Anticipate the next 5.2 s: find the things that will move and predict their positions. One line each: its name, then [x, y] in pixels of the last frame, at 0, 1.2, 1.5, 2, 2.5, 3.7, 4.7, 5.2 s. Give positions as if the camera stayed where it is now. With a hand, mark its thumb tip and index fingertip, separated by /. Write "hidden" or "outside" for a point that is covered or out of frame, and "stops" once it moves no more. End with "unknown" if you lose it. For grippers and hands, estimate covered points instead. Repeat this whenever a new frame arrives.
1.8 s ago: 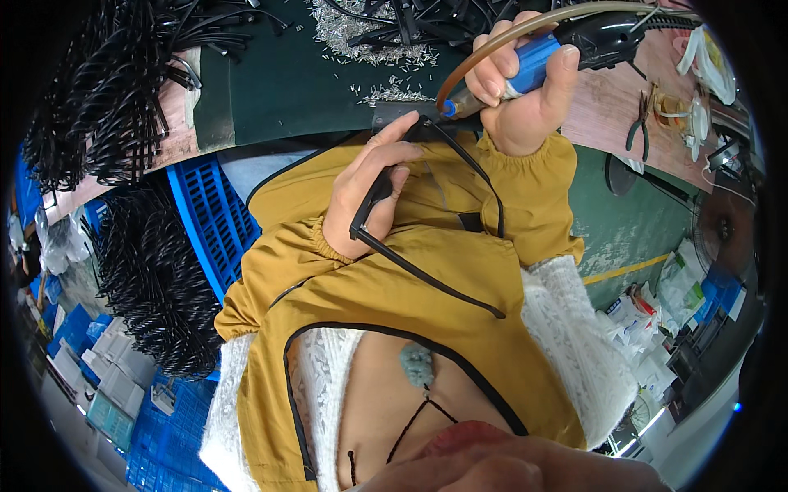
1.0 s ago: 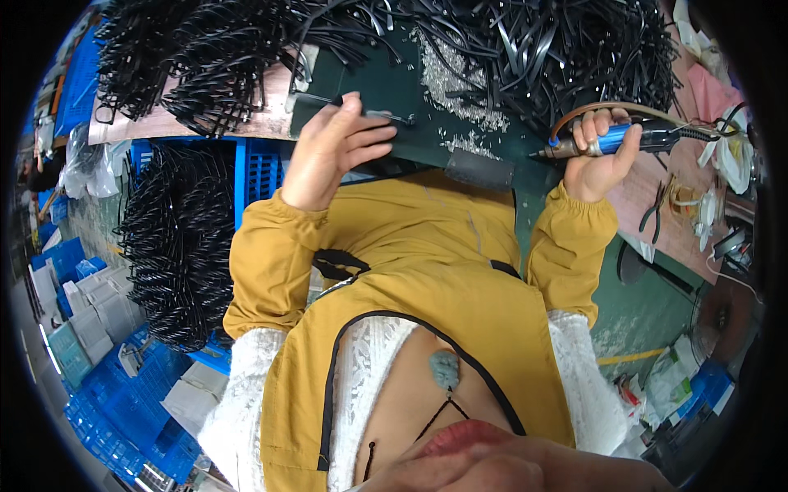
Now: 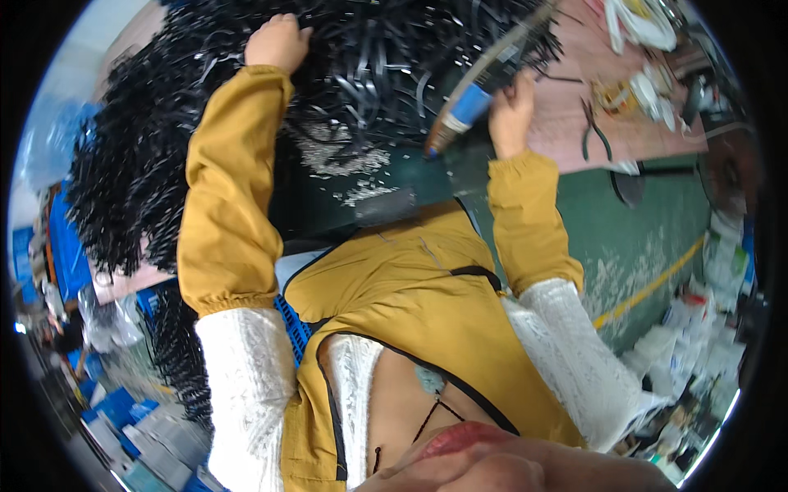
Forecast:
blue and black electric screwdriver: [473, 103] [473, 103] [473, 103] [473, 103] [473, 103] [473, 103] [430, 116] [383, 180]
black eyeglass front frame: hidden [343, 205] [349, 250] [332, 243] [308, 232] [386, 259] [396, 261] [398, 260]
black eyeglass temple arm: hidden [417, 190] [414, 167] [393, 200] [390, 246] [399, 266] [379, 274] [376, 272]
black eyeglass temple arm: hidden hidden hidden hidden [295, 123] [392, 179] [342, 195] [339, 197]
left hand: [303, 28]/[289, 19] [337, 205]/[334, 184] [374, 249]/[341, 227] [350, 235]/[324, 214] [280, 220]/[316, 205] [383, 237]/[408, 225] [393, 232]/[405, 223] [392, 229]/[408, 222]
right hand: [494, 85]/[497, 71] [408, 190]/[412, 186] [388, 183]/[390, 173] [383, 209]/[372, 192] [317, 119]/[300, 111] [384, 193]/[382, 186] [461, 73]/[433, 72] [434, 167]/[412, 148]

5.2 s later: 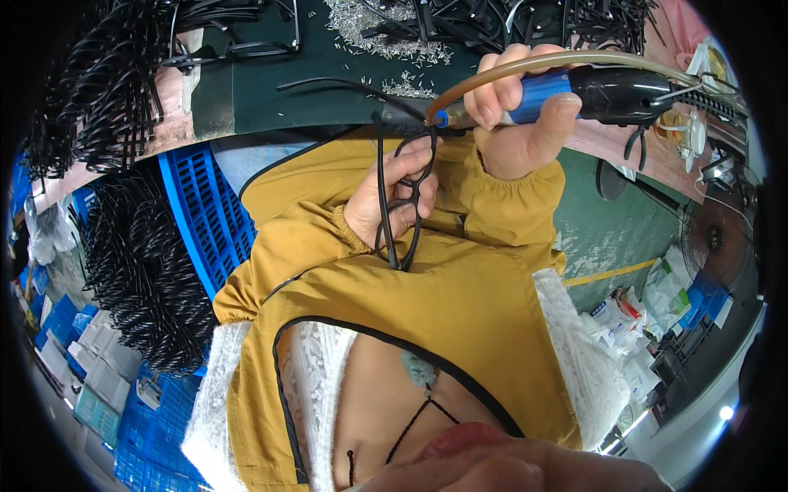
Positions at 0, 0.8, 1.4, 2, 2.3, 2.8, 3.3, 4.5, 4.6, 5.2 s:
blue and black electric screwdriver: [548, 97] [567, 49] [611, 56] stops
black eyeglass front frame: [415, 188] [406, 191] [346, 145] [349, 148] [347, 147] [349, 148] [350, 147] [380, 166] [377, 167] [399, 178]
black eyeglass temple arm: [383, 197] [318, 157] hidden hidden hidden hidden hidden hidden hidden hidden
black eyeglass temple arm: [357, 86] [380, 54] [254, 49] [267, 50] [267, 52] [270, 50] [270, 50] [446, 242] [442, 241] [455, 258]
black eyeglass temple arm: hidden hidden hidden hidden hidden hidden hidden [498, 85] [495, 89] [491, 147]
left hand: [422, 147]/[437, 144] [414, 146]/[435, 147] [325, 96]/[366, 98] [333, 99]/[367, 105] [335, 101]/[369, 108] [336, 98]/[367, 105] [335, 96]/[366, 106] [421, 168]/[392, 150] [420, 168]/[389, 152] [412, 160]/[426, 141]
right hand: [568, 107]/[528, 64] [575, 64]/[553, 35] outside outside outside unknown

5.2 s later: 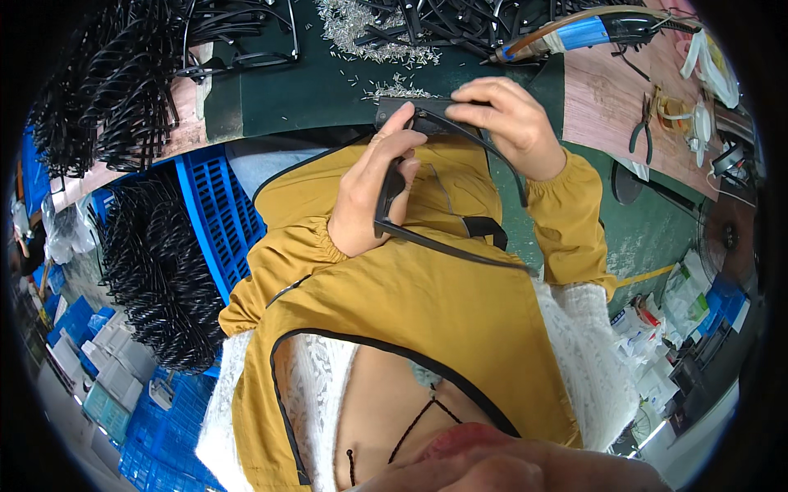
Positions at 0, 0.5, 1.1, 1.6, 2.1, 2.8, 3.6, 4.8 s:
blue and black electric screwdriver: [582, 33] [582, 33] [555, 33] [508, 47] [506, 37] [562, 45] [542, 85] [596, 47]
black eyeglass front frame: [394, 175] [407, 176] [405, 178] [410, 187] [404, 189] [401, 178] [415, 193] [230, 62]
black eyeglass temple arm: [451, 251] [461, 256] [457, 262] [460, 271] [455, 271] [336, 256] [379, 81] hidden
black eyeglass temple arm: [483, 141] [479, 146] [481, 148] [470, 149] [467, 150] [395, 177] [319, 210] hidden
left hand: [406, 157]/[418, 138] [414, 163]/[427, 142] [411, 159]/[421, 148] [411, 170]/[427, 154] [410, 170]/[423, 153] [386, 122]/[425, 148] [426, 154]/[445, 147] [244, 36]/[242, 56]
right hand: [480, 113]/[453, 100] [605, 54]/[613, 40] [586, 0]/outside [538, 35]/[485, 7] [538, 17]/outside [599, 13]/[566, 2] [548, 78]/[539, 48] outside

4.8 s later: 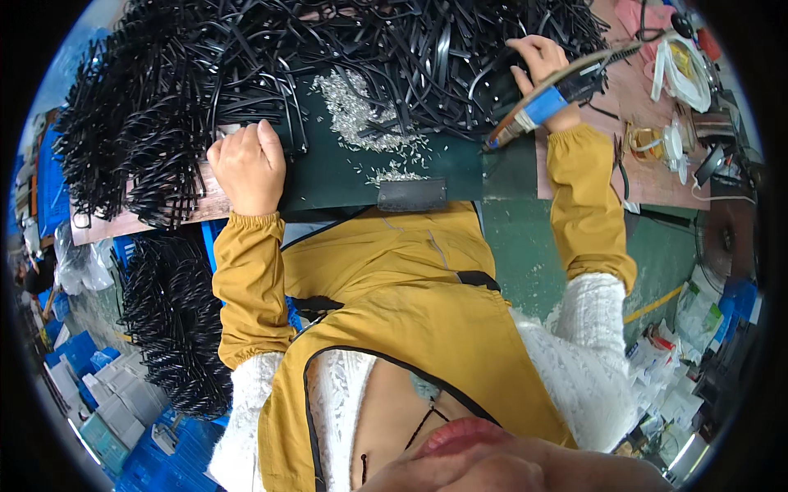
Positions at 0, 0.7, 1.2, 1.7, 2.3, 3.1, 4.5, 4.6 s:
black eyeglass front frame: [256, 148] hidden hidden [251, 167] stops
black eyeglass front frame: hidden hidden hidden [342, 201] [371, 242] [321, 203] [403, 251] [404, 251]
black eyeglass temple arm: hidden hidden [428, 158] [471, 169] [453, 161] [400, 216] [409, 264] [411, 265]
left hand: [266, 124]/[264, 141] [398, 9]/[392, 3] outside [343, 196]/[339, 173] [400, 241]/[375, 221] [327, 198]/[330, 173] [406, 229]/[433, 216] [407, 229]/[433, 216]
right hand: [523, 64]/[514, 43] [599, 87]/[602, 65] [425, 171]/[421, 160] [435, 174]/[441, 169] [410, 175]/[415, 169] [397, 119]/[380, 104] [420, 176]/[419, 168] [419, 177]/[418, 168]

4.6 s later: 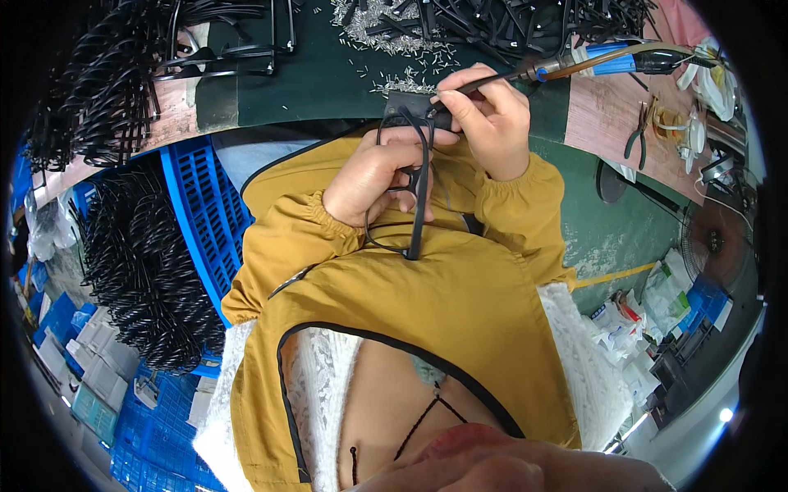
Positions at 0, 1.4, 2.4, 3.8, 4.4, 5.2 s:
blue and black electric screwdriver: [611, 59] [565, 41] [564, 102] [571, 67] [546, 45] [608, 67]
black eyeglass front frame: [412, 182] [414, 173] [425, 189] [424, 182] [403, 182] [126, 139]
black eyeglass temple arm: [420, 199] [413, 182] [403, 201] [490, 167] [482, 168] hidden
black eyeglass temple arm: [483, 82] [365, 70] [369, 79] [471, 275] [454, 276] hidden
left hand: [420, 154]/[450, 143] [413, 143]/[437, 138] [436, 147]/[444, 143] [415, 170]/[446, 142] [408, 167]/[433, 145] [163, 115]/[117, 124]
right hand: [443, 92]/[443, 82] [598, 29]/outside [577, 113]/[553, 65] [583, 42]/[551, 13] [543, 9]/[518, 9] [604, 50]/[592, 28]

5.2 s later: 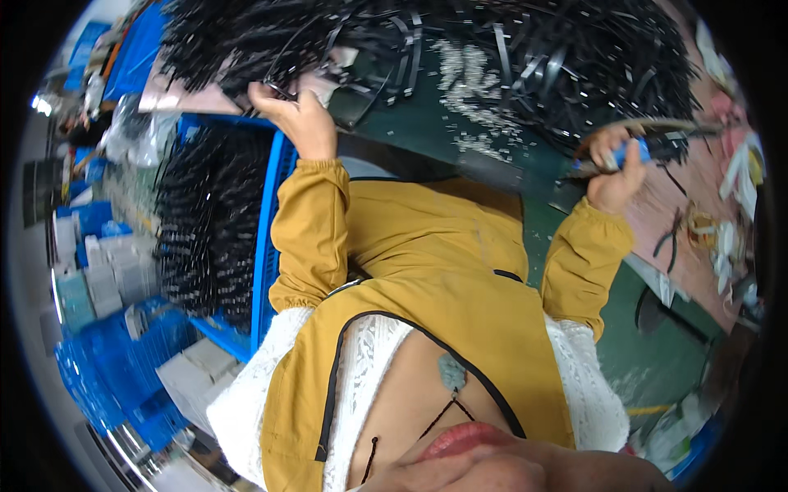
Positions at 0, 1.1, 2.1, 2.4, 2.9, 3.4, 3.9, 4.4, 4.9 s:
black eyeglass front frame: [273, 96] hidden [340, 92] stops
black eyeglass front frame: hidden hidden [445, 191] [407, 142] [409, 160] [447, 202] [456, 210] stops
black eyeglass temple arm: hidden [687, 217] [521, 150] [495, 177] [470, 206] [421, 244] [443, 261] [451, 256] [447, 262]
black eyeglass temple arm: hidden hidden hidden hidden [468, 40] [539, 154] [527, 155] [500, 143] [499, 136]
left hand: [303, 97]/[265, 83] outside [469, 200]/[451, 166] [417, 140]/[417, 115] [399, 120]/[430, 126] [453, 170]/[478, 195] [469, 190]/[493, 197] [467, 186]/[491, 197] [470, 181]/[493, 191]
right hand: [636, 144]/[629, 126] [689, 218]/[697, 204] [496, 151]/[498, 150] [480, 121]/[480, 87] [472, 46]/[460, 41] [516, 163]/[516, 165] [497, 153]/[496, 148] [486, 149]/[485, 143] [500, 151]/[500, 140]

